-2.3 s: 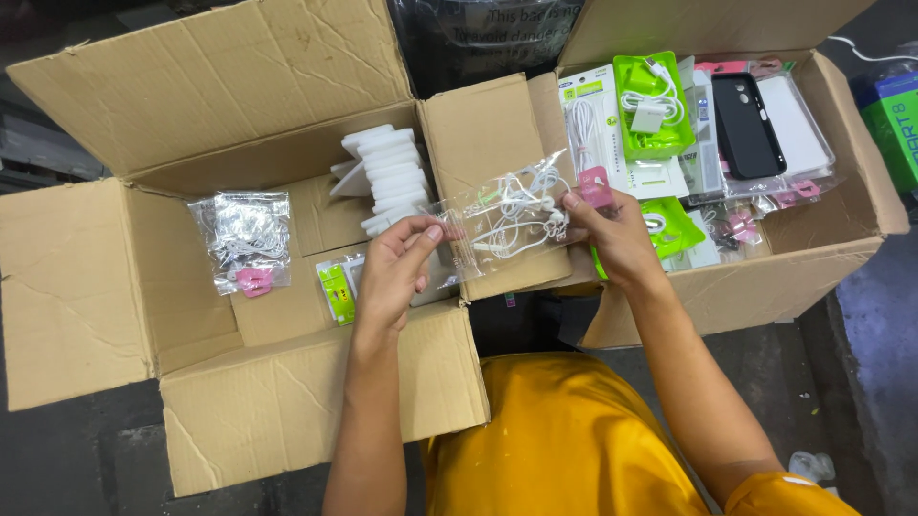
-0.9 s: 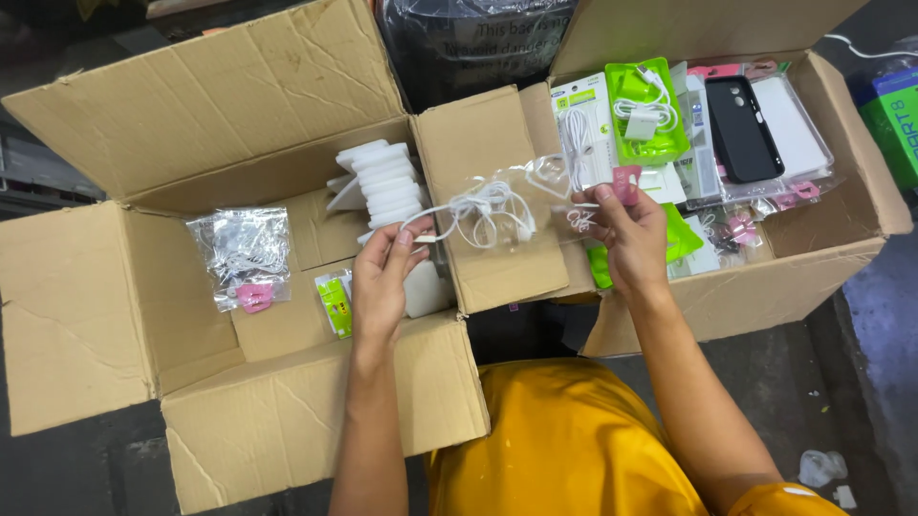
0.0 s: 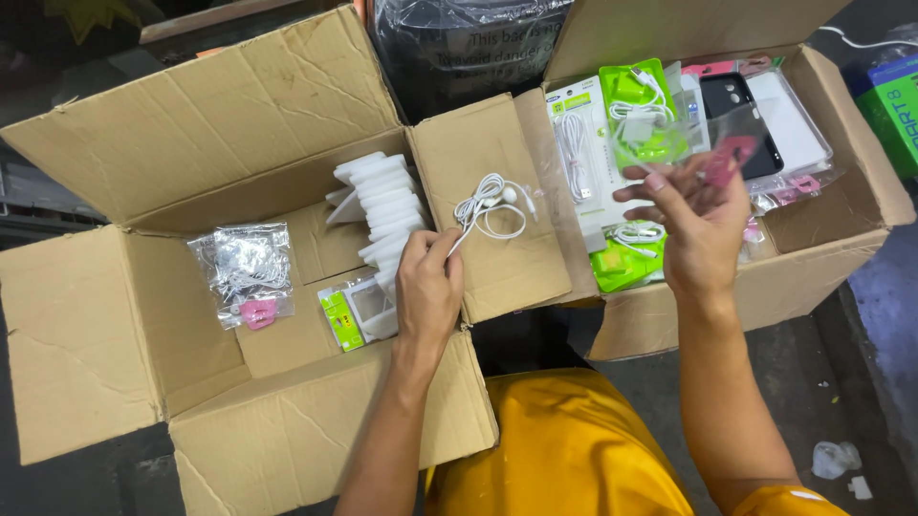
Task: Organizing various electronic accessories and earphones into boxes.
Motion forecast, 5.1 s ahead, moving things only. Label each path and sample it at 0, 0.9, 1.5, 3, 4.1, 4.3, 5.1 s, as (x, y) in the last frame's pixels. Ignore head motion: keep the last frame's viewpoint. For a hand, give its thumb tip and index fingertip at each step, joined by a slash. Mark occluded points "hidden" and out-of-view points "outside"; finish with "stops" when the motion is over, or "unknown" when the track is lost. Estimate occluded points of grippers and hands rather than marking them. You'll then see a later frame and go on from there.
clear plastic bag with pink tab: (681, 151) (611, 244) (516, 245) (483, 289) (535, 252) (547, 252) (627, 227)
left hand: (455, 250)/(457, 230) (506, 271)/(470, 220) (443, 269)/(436, 266) (447, 291)/(437, 265) (537, 266)/(502, 221) (537, 266)/(508, 219) (617, 245)/(576, 201)
right hand: (653, 181)/(679, 169) (605, 248)/(620, 238) (555, 262)/(551, 258) (525, 302)/(542, 217) (552, 267)/(551, 259) (567, 261)/(562, 259) (654, 237)/(636, 227)

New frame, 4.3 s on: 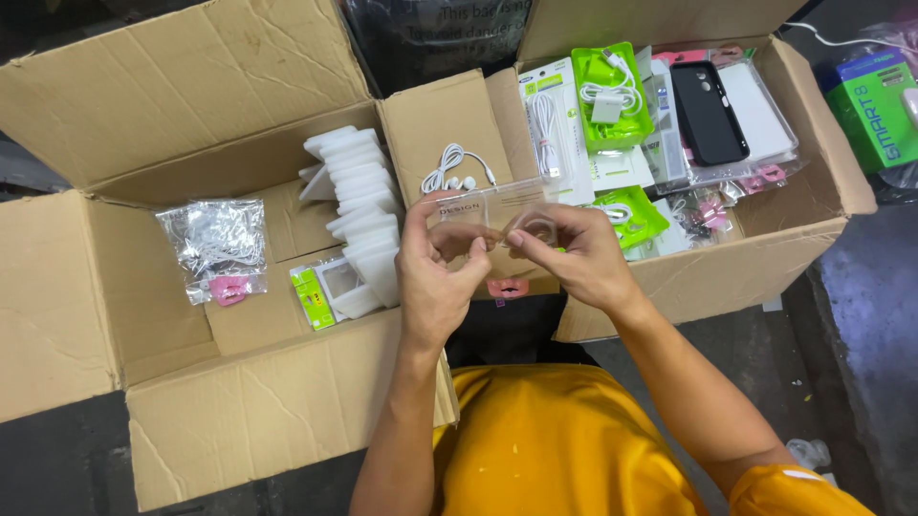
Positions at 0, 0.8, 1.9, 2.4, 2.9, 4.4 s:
clear plastic bag with pink tab: (495, 229) (590, 201) (760, 165) (777, 187) (749, 203) (706, 215)
left hand: (484, 243)/(455, 195) (567, 225)/(528, 180) (706, 181)/(696, 164) (702, 178)/(690, 155) (674, 187)/(665, 173) (639, 217)/(636, 207)
right hand: (515, 238)/(511, 237) (603, 217)/(587, 207) (754, 170)/(727, 157) (758, 170)/(748, 166) (728, 188)/(719, 180) (719, 199)/(689, 188)

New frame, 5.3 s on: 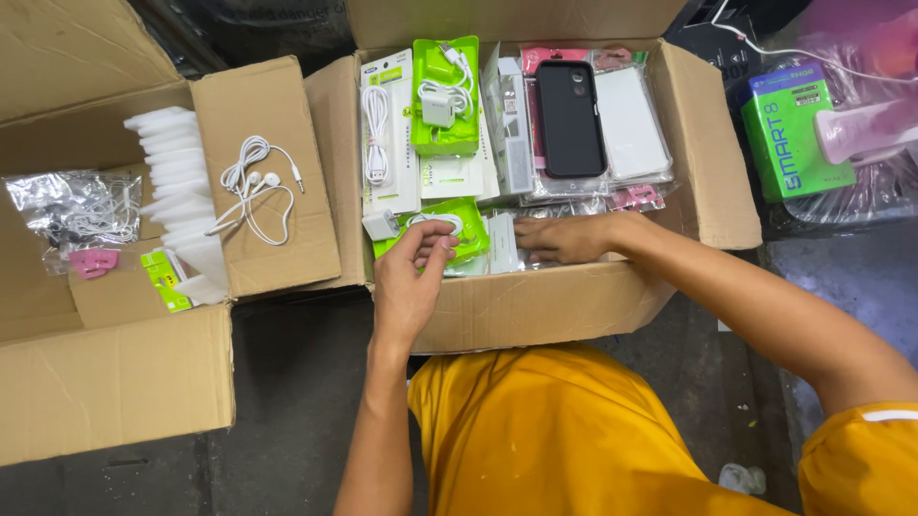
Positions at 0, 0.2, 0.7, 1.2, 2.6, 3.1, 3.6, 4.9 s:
white wired earphones: (257, 185) (257, 185) (257, 185) (257, 185) (232, 211) (212, 201) (195, 183) (252, 164)
left hand: (447, 238)/(450, 228) (446, 239)/(450, 229) (447, 238)/(450, 227) (440, 228)/(444, 218) (196, 227)/(195, 208) (119, 219)/(122, 204) (205, 234)/(170, 170) (188, 198)/(170, 183)
right hand: (534, 262)/(512, 243) (538, 258)/(519, 241) (557, 260)/(533, 235) (540, 238)/(528, 217) (242, 239)/(223, 194) (228, 204)/(228, 182) (192, 178)/(193, 152) (293, 159)/(291, 134)

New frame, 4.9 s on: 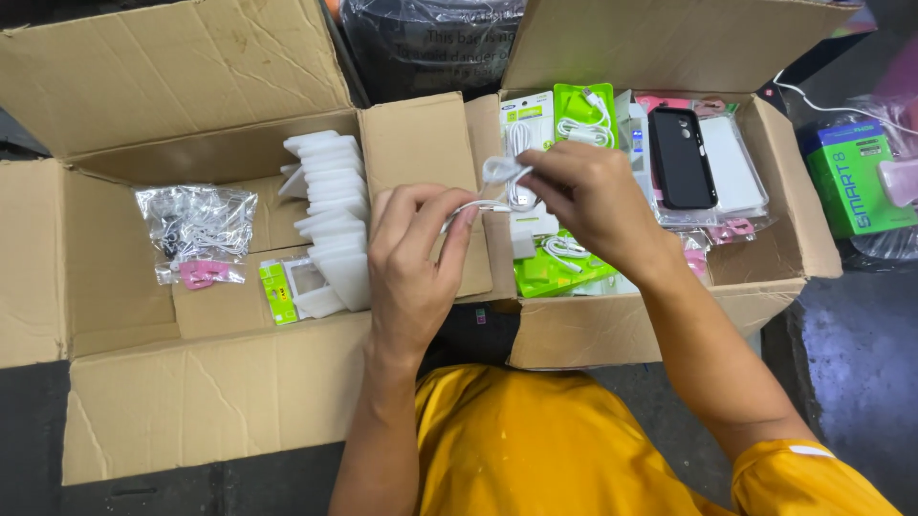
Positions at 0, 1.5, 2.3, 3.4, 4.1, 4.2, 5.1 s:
white wired earphones: (496, 183) (631, 237) (701, 193) (631, 259) (635, 258) (625, 258) hidden
left hand: (470, 210)/(467, 196) (634, 225)/(622, 196) (699, 210)/(689, 197) (623, 261)/(608, 230) (617, 254)/(606, 229) (615, 256)/(605, 230) (619, 246)/(622, 230)
right hand: (521, 181)/(523, 160) (650, 248)/(636, 232) (715, 221)/(696, 193) (645, 282)/(653, 262) (636, 281)/(659, 276) (632, 271)/(645, 270) (637, 268)/(638, 255)

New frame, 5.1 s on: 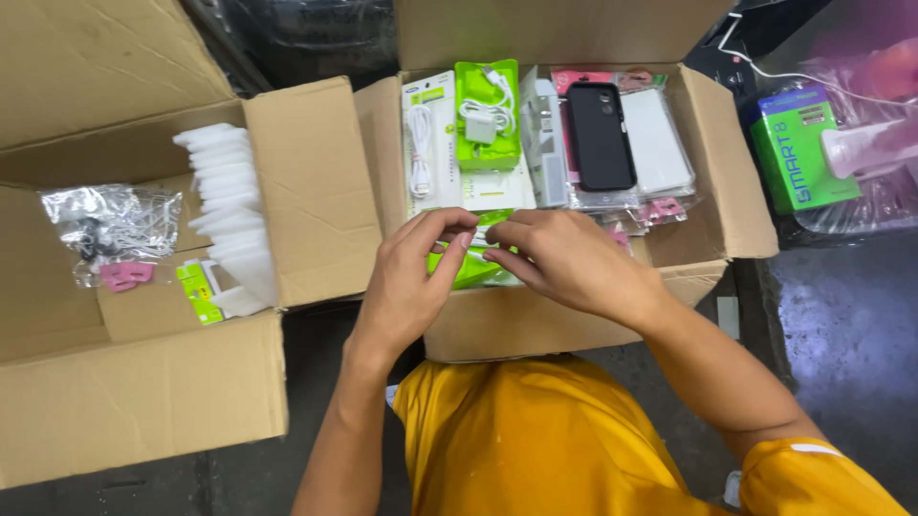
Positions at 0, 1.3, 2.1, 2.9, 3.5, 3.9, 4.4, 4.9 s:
clear bag of white earphones with pink tab: (125, 234) (142, 230) (225, 232) (249, 234) (133, 269) (231, 249) (275, 251) (312, 254)
left hand: (465, 237)/(470, 220) (197, 237)/(206, 232) (222, 231)/(208, 201) (234, 229)/(228, 233) (126, 268)/(113, 265) (195, 247)/(168, 220) (261, 259)/(244, 229) (298, 270)/(288, 251)
right hand: (490, 258)/(497, 244) (189, 307)/(204, 300) (207, 305)/(221, 297) (203, 301)/(215, 293) (196, 260)/(199, 210) (282, 233)/(292, 208) (296, 263)/(304, 228) (342, 252)/(343, 235)

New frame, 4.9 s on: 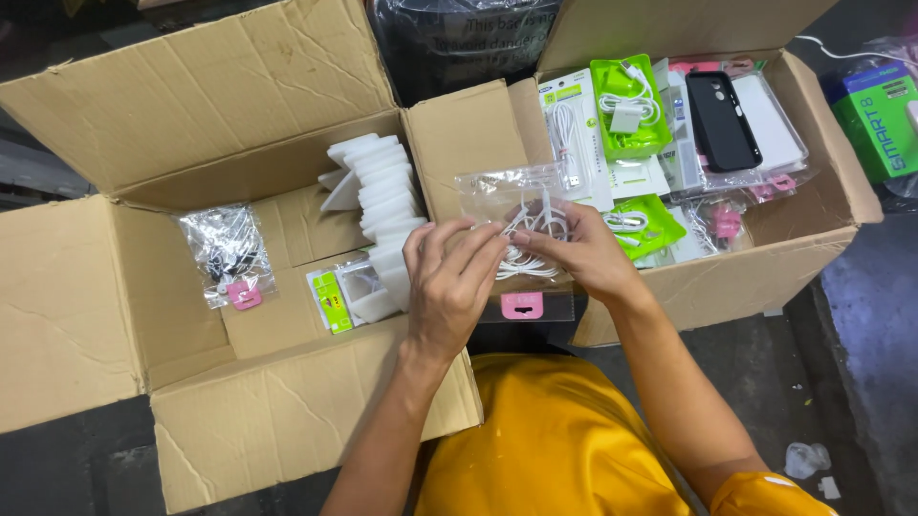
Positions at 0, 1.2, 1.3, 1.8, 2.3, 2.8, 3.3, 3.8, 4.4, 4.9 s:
clear bag of white earphones with pink tab: (519, 236) (510, 221) (499, 215) (511, 218) (511, 214) (510, 219) (508, 222) (499, 227) (496, 230) (496, 240)
left hand: (499, 255)/(500, 234) (430, 200)/(446, 200) (439, 205)/(454, 204) (427, 229)/(432, 226) (409, 229)/(385, 208) (480, 267)/(462, 238) (460, 256)/(457, 241) (457, 238)/(462, 233) (432, 244)/(457, 227) (465, 255)/(484, 242)
right hand: (520, 238)/(512, 222) (531, 275)/(518, 159) (518, 289)/(516, 163) (548, 248)/(537, 185) (544, 244)/(547, 176) (540, 246)/(536, 176) (558, 262)/(529, 180) (551, 258)/(521, 182) (545, 256)/(520, 183) (540, 262)/(516, 192)

